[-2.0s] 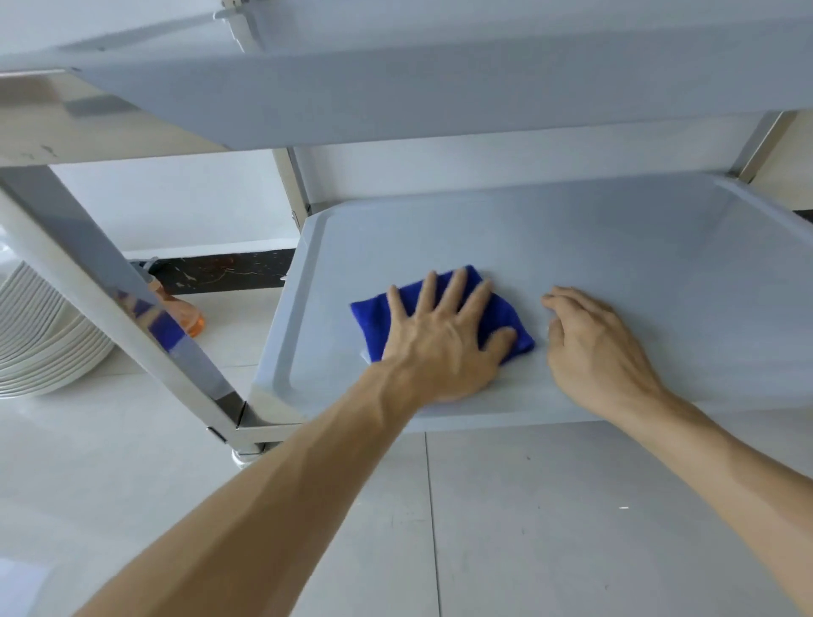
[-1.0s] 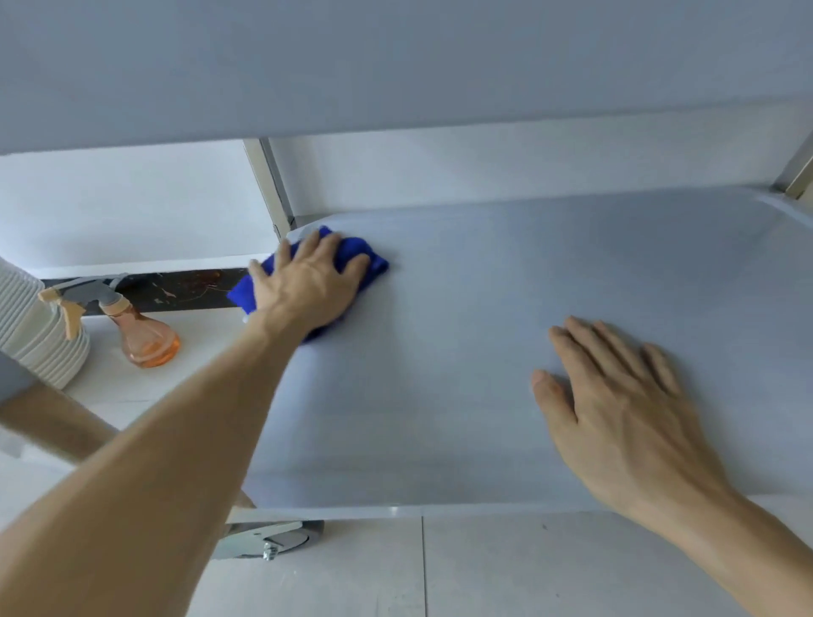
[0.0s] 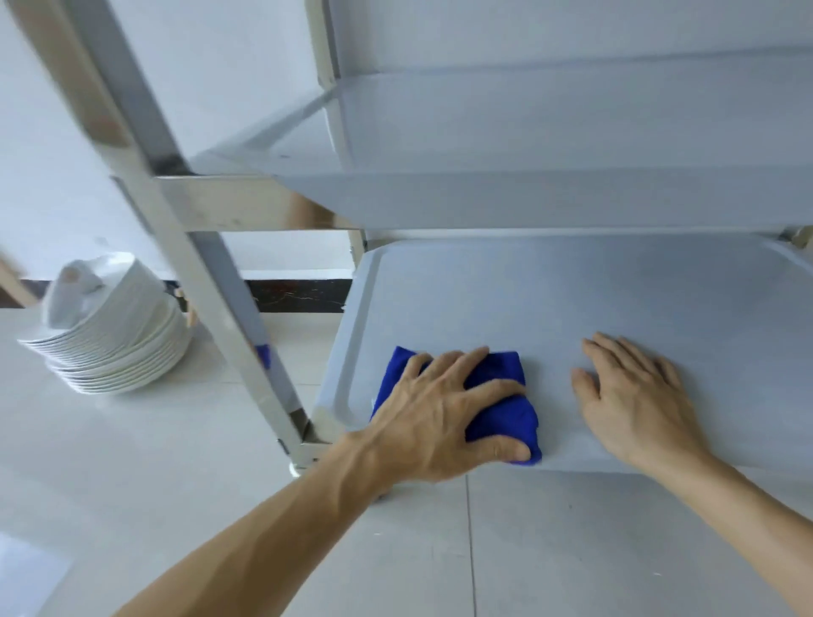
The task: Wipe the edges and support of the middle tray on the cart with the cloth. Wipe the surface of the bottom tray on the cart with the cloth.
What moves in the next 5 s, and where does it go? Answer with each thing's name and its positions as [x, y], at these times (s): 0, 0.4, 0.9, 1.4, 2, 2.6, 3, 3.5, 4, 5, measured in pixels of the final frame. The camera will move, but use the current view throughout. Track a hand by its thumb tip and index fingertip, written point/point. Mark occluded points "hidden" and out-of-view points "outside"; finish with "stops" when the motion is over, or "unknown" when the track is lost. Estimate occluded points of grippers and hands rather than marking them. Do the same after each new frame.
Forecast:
blue cloth: [460, 402] [311, 492] [163, 192] [273, 429] [282, 421] [229, 524] [386, 506] [796, 401] hidden hidden
left hand: [521, 445]/[520, 384] [335, 478]/[332, 409] [163, 129]/[46, 62] [297, 394]/[262, 366] [306, 388]/[250, 359] [229, 478]/[235, 462] [342, 470]/[365, 425] [579, 303]/[650, 222] outside unknown
right hand: [584, 377]/[590, 347] [583, 376]/[589, 349] [580, 380]/[591, 351] [581, 373]/[588, 347] [487, 381]/[489, 348] [473, 408]/[475, 387] [398, 483]/[382, 462] outside/[734, 360] unknown

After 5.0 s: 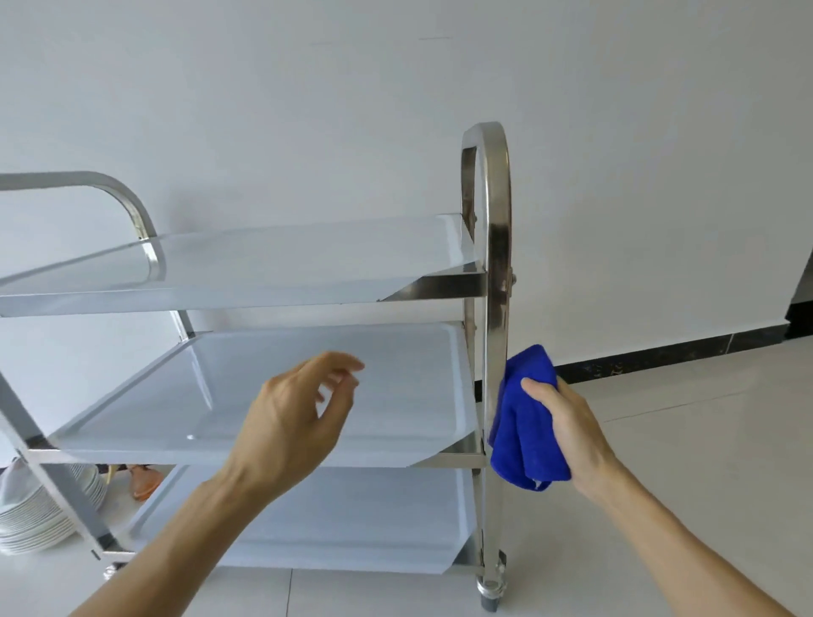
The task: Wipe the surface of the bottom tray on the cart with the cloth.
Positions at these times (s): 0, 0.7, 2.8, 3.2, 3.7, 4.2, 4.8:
blue cloth: [527, 420] [391, 558] [228, 344] [237, 358] outside outside outside
three-tier steel cart: [286, 388] [217, 456] [133, 531] [128, 510] stops
left hand: [345, 382]/[360, 371] [319, 183]/[304, 119] unknown
right hand: [524, 382]/[515, 391] [375, 515]/[356, 484] [137, 367]/[156, 318] [151, 366]/[166, 321] outside outside outside

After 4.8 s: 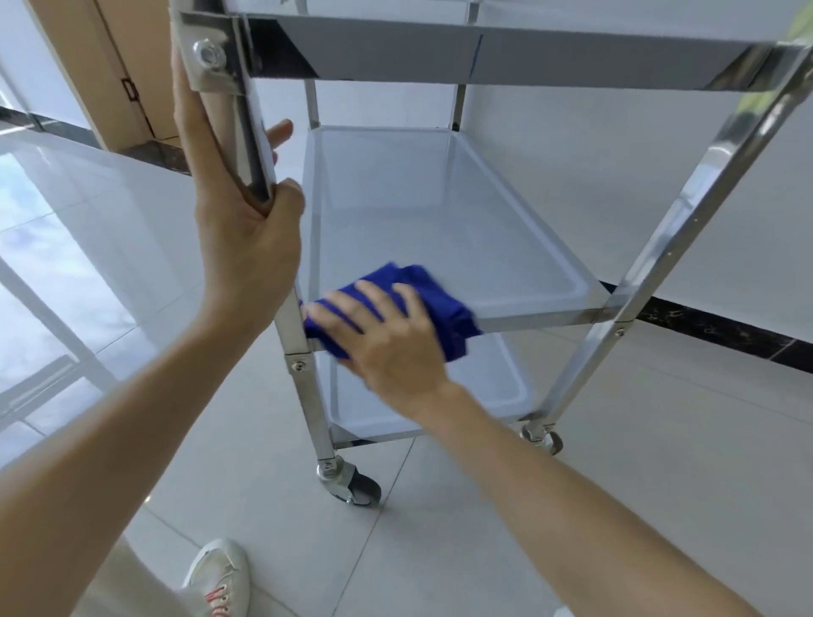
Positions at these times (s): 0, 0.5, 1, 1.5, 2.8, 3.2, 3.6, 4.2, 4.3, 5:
blue cloth: [394, 313] [541, 298] [526, 344] [372, 404] [372, 421] [422, 409] [473, 421] [604, 408] [646, 378] [683, 191]
left hand: [280, 186]/[190, 77] [277, 181]/[201, 89] [343, 291]/[296, 262] [321, 337]/[320, 315] [300, 333]/[307, 295] [301, 334]/[300, 287] [310, 329]/[296, 319] [464, 337]/[472, 307] [478, 330]/[492, 289] [486, 359]/[508, 302]
right hand: [340, 340]/[329, 305] [514, 333]/[495, 284] [514, 378]/[493, 337] [366, 401]/[364, 366] [349, 449]/[330, 404] [408, 442]/[385, 394] [469, 429]/[451, 391] [611, 393]/[626, 361] [662, 360]/[679, 333] [662, 144]/[770, 103]

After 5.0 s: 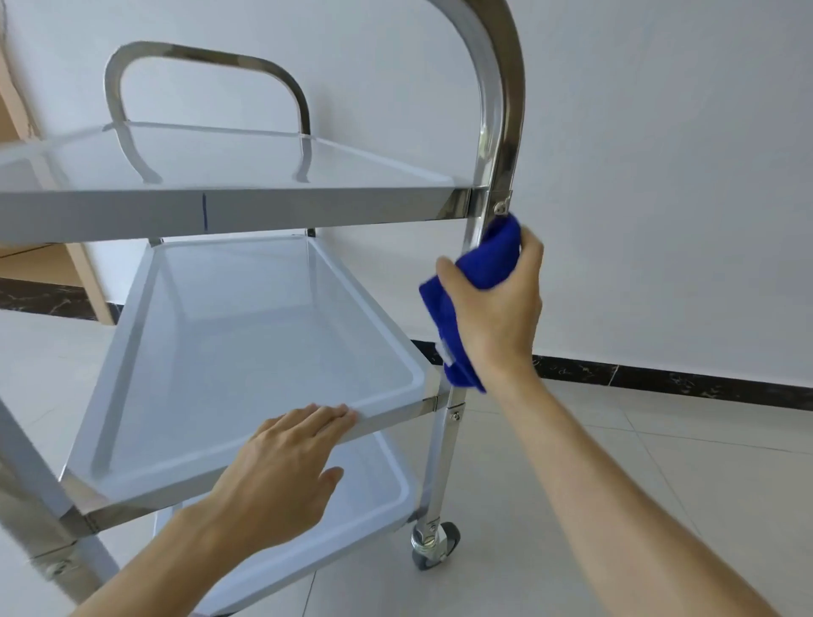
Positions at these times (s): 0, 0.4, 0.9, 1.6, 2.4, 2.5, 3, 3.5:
blue cloth: [467, 293] [463, 342] [471, 288] [437, 475] [435, 484] [433, 515] [388, 547] outside
three-tier steel cart: [248, 333] [248, 333] [248, 333] [248, 333] [248, 333] [248, 333] [248, 333] [89, 387]
left hand: [345, 477]/[358, 409] [352, 464]/[362, 394] [349, 459]/[362, 392] [346, 466]/[361, 405] [338, 475]/[351, 401] [336, 476]/[349, 404] [356, 391]/[359, 361] [125, 367]/[220, 376]
right hand: [440, 259]/[502, 225] [438, 328]/[490, 289] [447, 256]/[498, 223] [415, 464]/[450, 431] [415, 472]/[442, 437] [415, 501]/[435, 464] [367, 539]/[377, 497] outside/[229, 608]

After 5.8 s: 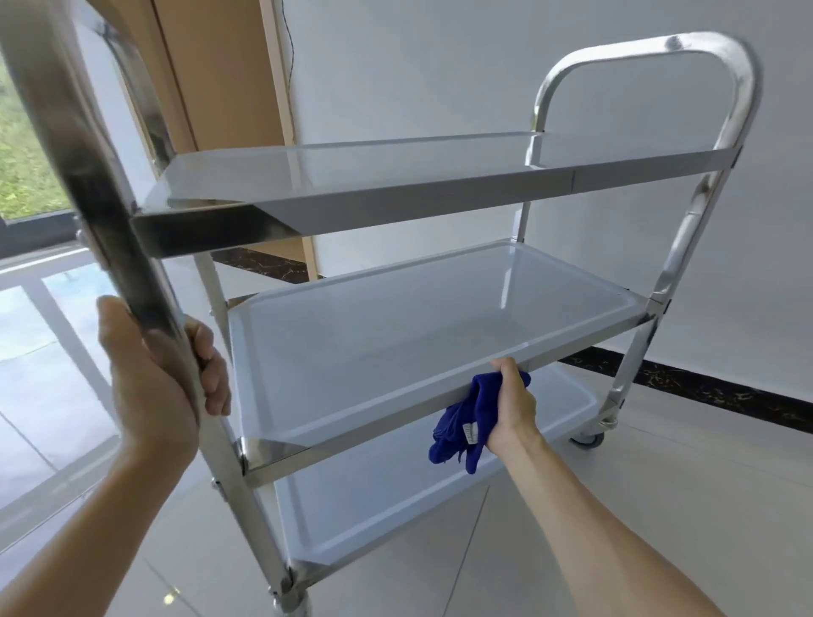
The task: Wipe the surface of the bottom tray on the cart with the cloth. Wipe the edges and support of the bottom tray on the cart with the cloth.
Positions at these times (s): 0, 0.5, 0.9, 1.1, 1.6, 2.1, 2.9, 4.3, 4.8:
blue cloth: [473, 417] [548, 438] [601, 449] [613, 446] [595, 442] [577, 82] [472, 174] [725, 180] [676, 181]
three-tier steel cart: [426, 337] [518, 341] [588, 340] [610, 339] [528, 321] stops
left hand: [116, 306]/[202, 356] [240, 272]/[308, 328] [322, 242]/[378, 306] [345, 235]/[394, 296] [359, 31]/[354, 33] [358, 18]/[372, 19] [351, 25]/[365, 11] [422, 46]/[438, 7] [459, 138]/[471, 158]
right hand: [484, 367]/[481, 379] [566, 384]/[559, 401] [621, 390]/[612, 408] [631, 389]/[623, 408] [609, 388]/[609, 430] [448, 83]/[472, 42] [397, 202]/[417, 153] [655, 207]/[659, 157] [606, 208]/[606, 151]

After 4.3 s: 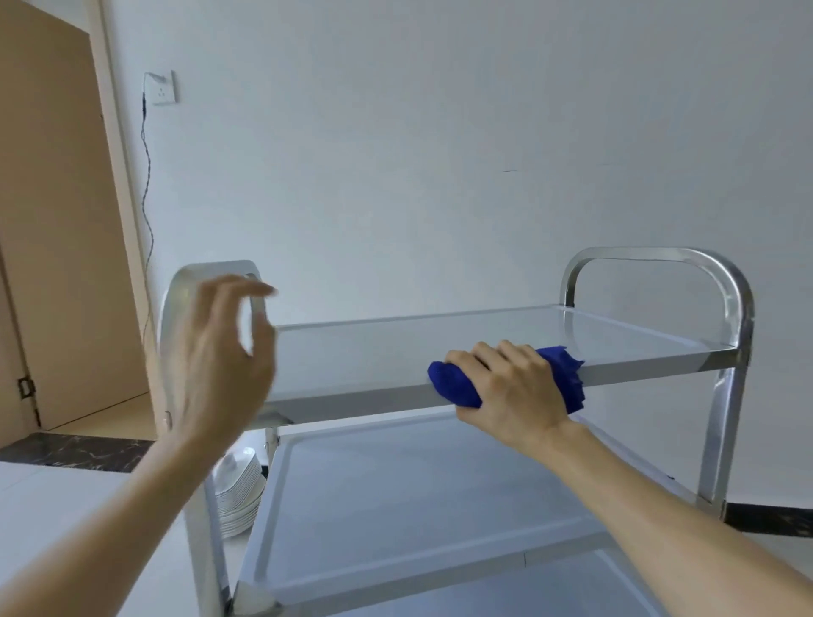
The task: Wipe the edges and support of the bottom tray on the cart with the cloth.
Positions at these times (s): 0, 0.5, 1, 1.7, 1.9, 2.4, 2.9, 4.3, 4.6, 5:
blue cloth: [508, 379] [476, 387] [528, 396] [624, 388] [615, 389] [676, 395] [714, 321] [690, 564] [655, 537] [627, 548]
left hand: [252, 315]/[264, 288] [302, 366]/[319, 370] [286, 367]/[302, 380] [295, 367]/[316, 370] [400, 356]/[414, 346] [500, 356]/[501, 369] [501, 354]/[499, 367] [531, 363]/[515, 357] [500, 504]/[507, 487] [429, 542]/[433, 518]
right hand: [471, 401]/[463, 364] [434, 411]/[422, 367] [462, 403]/[473, 369] [573, 411]/[570, 360] [554, 410]/[554, 362] [619, 405]/[613, 365] [697, 289]/[726, 254] [666, 520]/[700, 505] [640, 526]/[651, 483] [576, 556]/[582, 520]

